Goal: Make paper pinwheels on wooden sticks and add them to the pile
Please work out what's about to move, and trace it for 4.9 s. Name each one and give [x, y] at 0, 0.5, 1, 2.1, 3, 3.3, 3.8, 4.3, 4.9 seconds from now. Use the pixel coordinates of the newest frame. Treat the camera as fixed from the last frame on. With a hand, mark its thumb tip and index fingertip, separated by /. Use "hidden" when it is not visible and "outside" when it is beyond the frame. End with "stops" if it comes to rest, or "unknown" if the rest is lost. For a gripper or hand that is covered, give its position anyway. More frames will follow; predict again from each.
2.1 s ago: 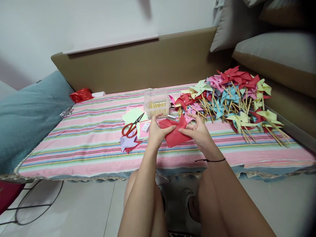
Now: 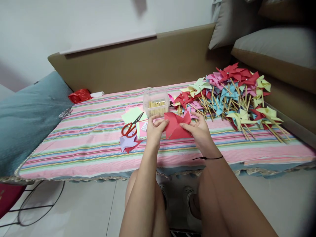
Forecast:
left hand: [170, 120]/[160, 116] [171, 123]/[166, 119] [177, 126]/[165, 119] [178, 122]/[167, 120] [179, 126]/[171, 124] [179, 127]/[171, 125] [179, 125]/[167, 123] [178, 124]/[173, 122] [180, 126]/[168, 120]

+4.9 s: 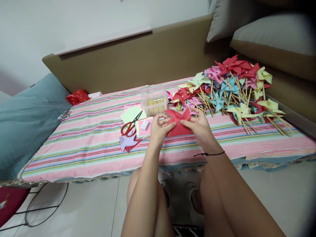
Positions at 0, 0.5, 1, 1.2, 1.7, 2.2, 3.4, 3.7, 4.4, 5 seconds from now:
red paper pinwheel: [178, 122] [178, 123] [177, 124] [177, 124] [177, 124] [175, 124] [164, 118] [162, 117] [171, 116] [173, 115]
left hand: [179, 123]/[167, 118] [180, 124]/[168, 120] [179, 126]/[168, 121] [179, 126]/[168, 121] [177, 126]/[167, 121] [175, 124]/[162, 120] [164, 117]/[152, 114] [162, 115]/[153, 114] [170, 116]/[155, 116] [173, 116]/[157, 115]
right hand: [180, 119]/[190, 109] [178, 121]/[188, 110] [178, 122]/[188, 110] [178, 122]/[188, 110] [177, 123]/[187, 110] [176, 122]/[186, 109] [185, 116]/[188, 105] [172, 128]/[170, 119] [174, 118]/[176, 119] [175, 118]/[178, 118]

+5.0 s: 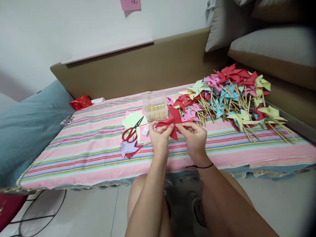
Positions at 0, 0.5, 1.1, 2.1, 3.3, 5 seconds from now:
red paper pinwheel: [175, 122] [175, 123] [177, 124] [178, 129] [173, 136] [149, 123]
left hand: [175, 123]/[158, 122] [175, 123]/[159, 122] [177, 125]/[160, 122] [174, 129]/[163, 122] [171, 137]/[161, 124] [146, 121]/[134, 119]
right hand: [176, 125]/[179, 125] [177, 124]/[194, 116] [178, 124]/[191, 116] [178, 130]/[186, 116] [174, 136]/[181, 120] unknown

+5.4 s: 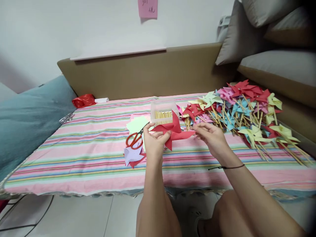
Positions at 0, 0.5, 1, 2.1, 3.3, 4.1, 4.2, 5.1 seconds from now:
red paper pinwheel: [172, 131] [183, 134] [188, 136] [188, 136] [188, 138] [190, 141] [190, 141] [191, 138]
small metal pin: [195, 130] [206, 136] [189, 138] [189, 138] hidden hidden hidden hidden
left hand: [172, 130]/[155, 125] [182, 133]/[166, 126] [189, 137]/[171, 127] [190, 137]/[172, 126] [188, 139]/[173, 128] [188, 143]/[176, 129] [189, 143]/[176, 130] [194, 139]/[177, 128]
right hand: [193, 128]/[194, 128] [207, 132]/[208, 131] [192, 138]/[191, 139] [191, 137]/[190, 138] [190, 139]/[196, 127] [192, 141]/[198, 127] [191, 141]/[198, 128] [193, 138]/[198, 125]

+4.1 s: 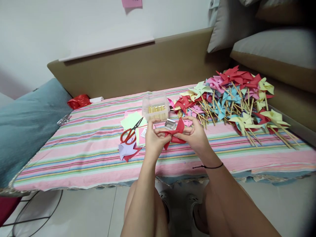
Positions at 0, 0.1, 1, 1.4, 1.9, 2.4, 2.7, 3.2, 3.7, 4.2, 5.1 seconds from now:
red paper pinwheel: [174, 134] [174, 134] [175, 131] [164, 128] [129, 128] [119, 135] [119, 136] [127, 132] [140, 126] [156, 127] [155, 127]
wooden stick: hidden hidden hidden hidden hidden hidden hidden [155, 108] [159, 110] [170, 128] [172, 130]
left hand: [172, 136]/[161, 123] [172, 136]/[161, 123] [175, 131]/[162, 122] [164, 127]/[149, 123] [128, 127]/[124, 127] [115, 134]/[112, 133] [115, 135]/[113, 135] [122, 132]/[120, 132] [137, 123]/[132, 122] [158, 127]/[152, 120] [158, 125]/[153, 123]
right hand: [173, 133]/[182, 120] [173, 134]/[182, 120] [175, 130]/[184, 118] [179, 126]/[186, 118] [169, 114]/[173, 113] [145, 110]/[146, 108] [145, 114]/[147, 114] [147, 107]/[150, 108] [152, 106]/[153, 110] [170, 131]/[169, 132] [177, 129]/[176, 139]

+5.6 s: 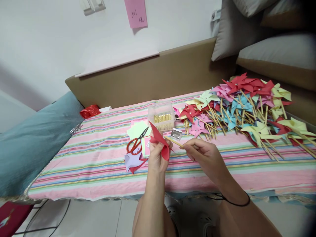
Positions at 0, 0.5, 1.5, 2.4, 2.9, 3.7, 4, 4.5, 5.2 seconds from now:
red paper pinwheel: [160, 141] [160, 141] [167, 141] [164, 151] [161, 153] [160, 152] [163, 137] [169, 133] [175, 129]
wooden stick: [179, 144] [177, 144] [182, 147] [180, 153] [178, 154] [178, 154] [183, 137] [179, 147] [182, 144]
small metal pin: hidden hidden hidden hidden hidden hidden hidden [169, 132] [175, 129]
left hand: [164, 139]/[158, 134] [164, 138]/[160, 134] [167, 141]/[156, 128] [163, 148]/[162, 145] [160, 145]/[160, 151] [160, 144]/[159, 149] [160, 135]/[159, 132] [166, 133]/[164, 133] [172, 134]/[168, 133]
right hand: [183, 144]/[184, 154] [183, 145]/[183, 154] [183, 150]/[182, 153] [183, 156]/[183, 160] [182, 159]/[182, 161] [180, 157]/[180, 161] [195, 136]/[184, 140] [177, 150]/[177, 153] [180, 147]/[181, 150]

